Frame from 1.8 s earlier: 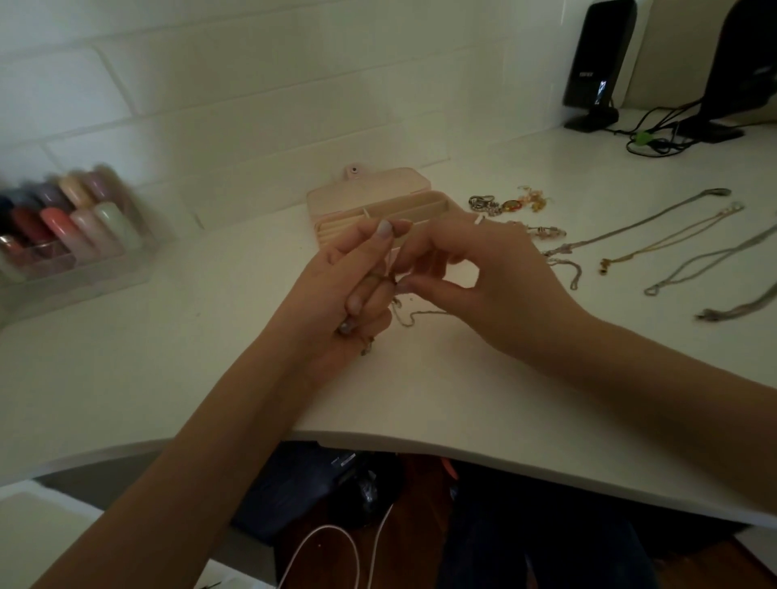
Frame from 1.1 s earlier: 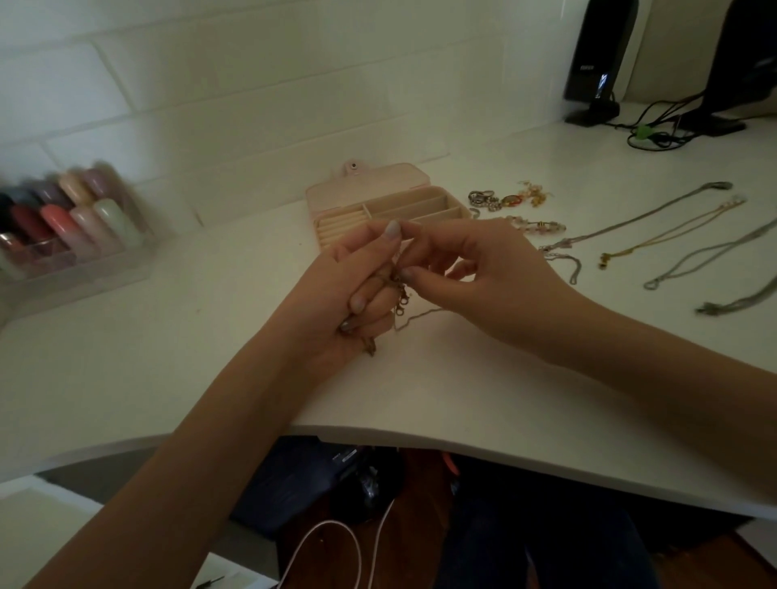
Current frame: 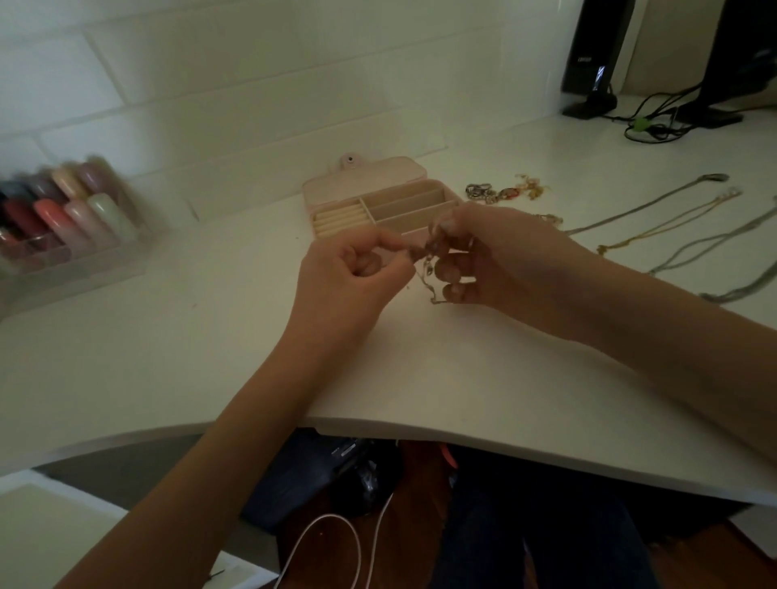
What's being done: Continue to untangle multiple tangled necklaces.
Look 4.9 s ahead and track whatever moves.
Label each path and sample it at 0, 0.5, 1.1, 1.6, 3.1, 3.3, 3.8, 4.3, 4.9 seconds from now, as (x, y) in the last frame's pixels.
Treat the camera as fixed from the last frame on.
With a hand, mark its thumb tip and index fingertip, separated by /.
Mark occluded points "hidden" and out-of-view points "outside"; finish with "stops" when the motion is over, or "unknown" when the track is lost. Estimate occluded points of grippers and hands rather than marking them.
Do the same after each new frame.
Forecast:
silver chain necklace: (431, 285) (438, 287) (427, 302) (430, 304) (464, 286) (465, 287) (427, 282) (445, 271) (524, 254)
tangled bunch of thin necklaces: (379, 261) (384, 269) (393, 278) (391, 278) hidden hidden (377, 302) (374, 297) (358, 301)
left hand: (409, 251)/(423, 257) (432, 249)/(424, 256) (417, 266)/(408, 269) (426, 255)/(406, 268) (448, 260)/(433, 275) (455, 264)/(435, 268) (415, 250)/(417, 263) (393, 245)/(400, 261) (332, 239)/(334, 272)
right hand: (437, 232)/(431, 236) (421, 224)/(421, 249) (406, 254)/(430, 270) (417, 243)/(394, 254) (442, 202)/(446, 196) (438, 207)/(439, 195) (416, 259)/(410, 244) (414, 249)/(413, 252) (466, 175)/(459, 201)

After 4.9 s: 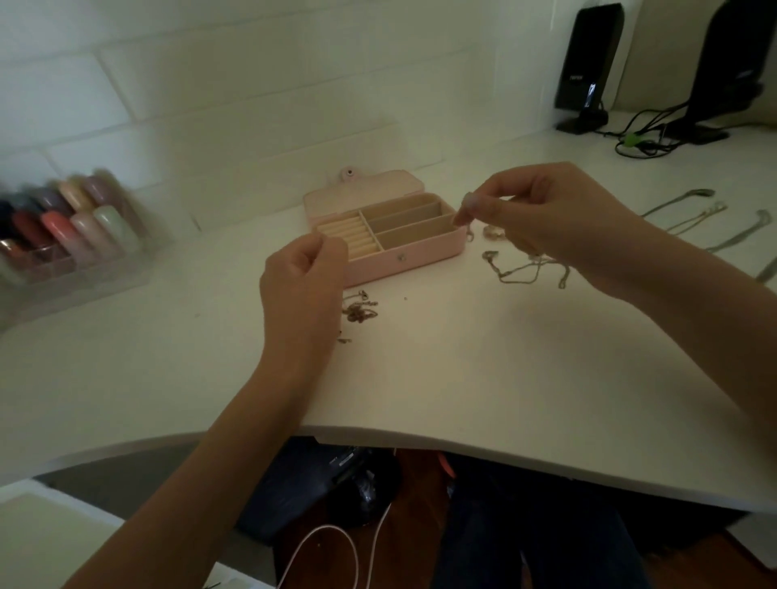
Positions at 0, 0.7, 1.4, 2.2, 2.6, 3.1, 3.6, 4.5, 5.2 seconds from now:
silver chain necklace: (516, 270) (493, 294) (522, 309) (691, 221) outside outside outside stops
tangled bunch of thin necklaces: (357, 312) (335, 307) (335, 307) (335, 307) (335, 307) (335, 307) (335, 307) (346, 298) (346, 304)
left hand: (333, 253)/(335, 285) (424, 267)/(477, 251) (464, 261)/(474, 253) (663, 244)/(720, 265) outside outside (713, 342)/(682, 245) (340, 277)/(340, 264) (345, 274)/(342, 260)
right hand: (461, 193)/(455, 217) (499, 257)/(493, 282) (494, 211)/(487, 222) outside outside outside outside (354, 280)/(358, 283) (361, 236)/(358, 235)

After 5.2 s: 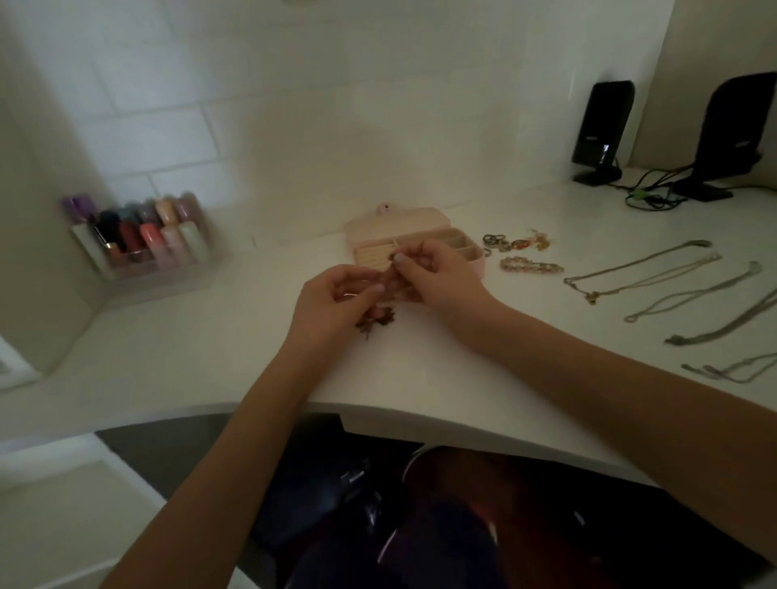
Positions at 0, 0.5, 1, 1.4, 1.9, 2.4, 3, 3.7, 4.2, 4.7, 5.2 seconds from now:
rose-gold pendant necklace: hidden (410, 251) (414, 260) (405, 261) (461, 302) (456, 301) (450, 295) (440, 247) (413, 234) (391, 279) (357, 291)
tangled bunch of thin necklaces: (378, 313) (375, 319) (376, 317) (375, 316) (375, 316) (373, 320) (331, 322) (286, 331) stops
left hand: (380, 287)/(379, 275) (376, 282)/(380, 285) (346, 290)/(361, 276) (273, 282)/(296, 277) (250, 290)/(276, 283) (383, 319)/(398, 311) (310, 308)/(317, 295) (362, 271)/(384, 279) (337, 241)/(360, 291) (326, 239)/(362, 261) (352, 243)/(384, 257)
right hand: (395, 258)/(394, 257) (446, 212)/(450, 203) (477, 200)/(467, 173) (476, 203)/(464, 184) (485, 212)/(471, 196) (450, 201)/(443, 188) (461, 208)/(453, 196) (484, 193)/(483, 181) (483, 225)/(467, 214) (451, 289)/(434, 293) (351, 317)/(352, 310)

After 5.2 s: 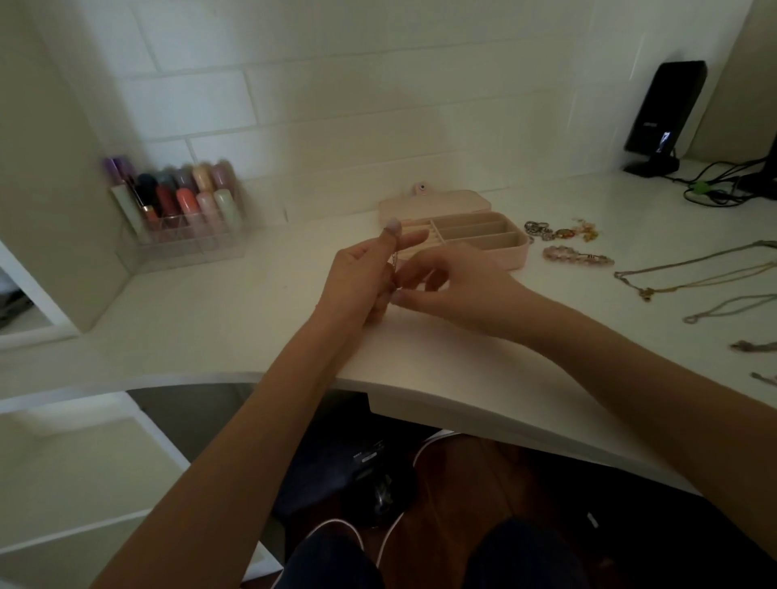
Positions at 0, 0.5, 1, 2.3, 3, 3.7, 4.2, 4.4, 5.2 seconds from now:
rose-gold pendant necklace: (396, 270) (397, 297) (393, 302) (406, 295) (406, 284) (417, 306) (443, 300) (453, 284) (487, 208)
left hand: (395, 218)/(426, 235) (395, 227)/(420, 240) (402, 234)/(424, 245) (368, 212)/(376, 276) (393, 200)/(368, 273) (357, 193)/(364, 277) (381, 243)/(356, 277) (355, 274)/(342, 274) (474, 214)/(486, 234)
right hand: (388, 295)/(389, 289) (395, 279)/(413, 275) (395, 290)/(397, 287) (440, 266)/(439, 272) (406, 246)/(410, 250) (430, 279)/(425, 270) (459, 236)/(465, 232) (497, 190)/(500, 186) (540, 152)/(540, 123)

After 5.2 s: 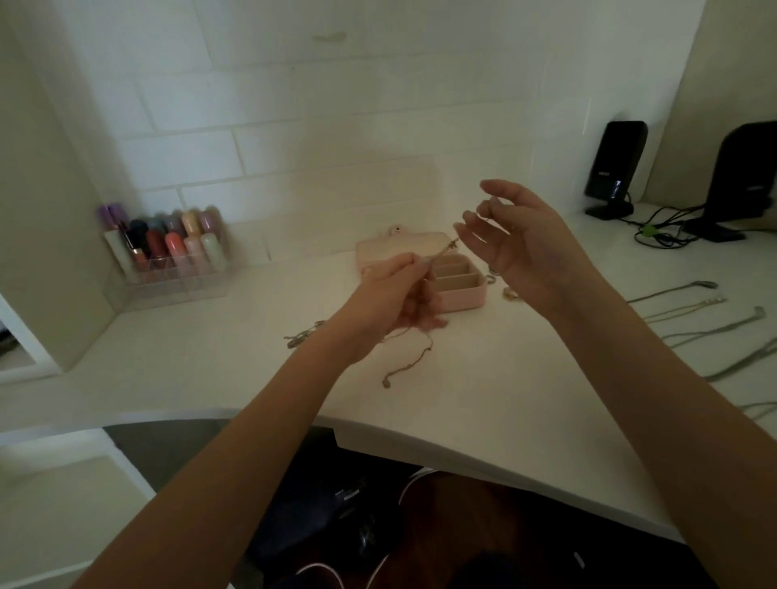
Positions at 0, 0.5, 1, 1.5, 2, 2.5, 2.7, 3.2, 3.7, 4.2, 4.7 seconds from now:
rose-gold pendant necklace: (435, 257) (499, 268) (483, 348) (449, 350) (389, 346) (401, 341) (408, 340) (424, 326) stops
thin silver necklace: hidden hidden hidden hidden hidden hidden hidden (283, 344) (234, 338) (220, 266) (294, 232)
tangled bunch of thin necklaces: (303, 335) (303, 335) (303, 335) (284, 338) (249, 341) (283, 356) (274, 360) (218, 344) (180, 348) (186, 338) (194, 326)
left hand: (427, 262)/(437, 279) (409, 295)/(423, 307) (413, 343)/(422, 342) (306, 328)/(312, 321) (248, 323)/(264, 313) (304, 339)/(322, 340) (294, 336)/(298, 352) (227, 333)/(252, 319) (245, 338)/(242, 336) (271, 278)/(284, 277) (267, 289)/(284, 290)
right hand: (482, 208)/(478, 186) (577, 224)/(562, 205) (531, 310)/(530, 306) (407, 298)/(412, 298) (406, 326)/(368, 319) (419, 321)/(389, 322) (424, 313)/(401, 314) (358, 317)/(333, 309) (252, 330)/(260, 326) (259, 219)/(260, 226) (352, 164)/(348, 169)

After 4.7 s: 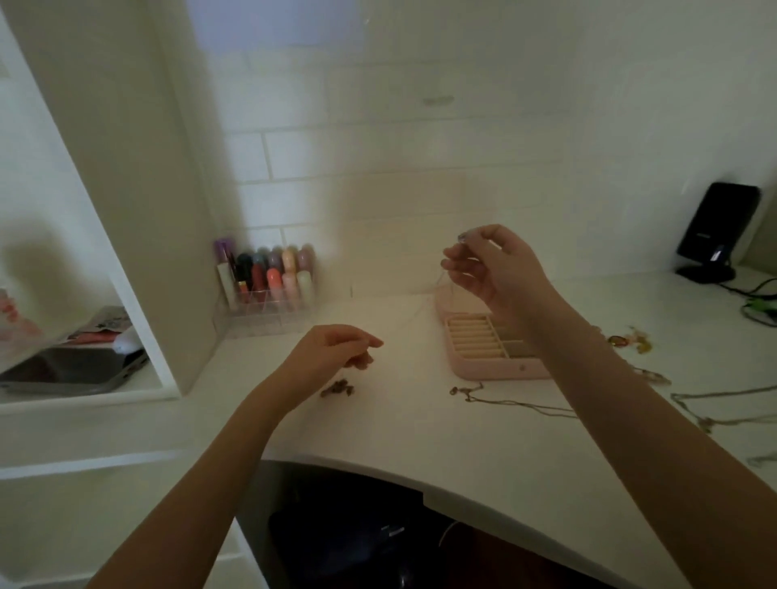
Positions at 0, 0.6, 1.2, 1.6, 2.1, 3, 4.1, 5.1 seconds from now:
thin silver necklace: (419, 304) (418, 334) (509, 321) (568, 418) (576, 437) stops
tangled bunch of thin necklaces: (338, 389) (338, 389) (338, 389) (338, 389) (338, 389) (344, 368) (369, 332) (420, 318)
left hand: (367, 339)/(383, 342) (447, 294)/(445, 281) (447, 346)/(452, 339) (479, 408)/(486, 395) (405, 382)/(428, 364) (355, 340)/(353, 330) (365, 343)/(365, 373) (438, 324)/(454, 318)
right hand: (465, 232)/(464, 238) (445, 244)/(448, 250) (571, 258)/(575, 264) (640, 392)/(653, 399) (652, 385)/(649, 400) (349, 357)/(350, 327) (437, 246)/(436, 240) (449, 219)/(455, 216)

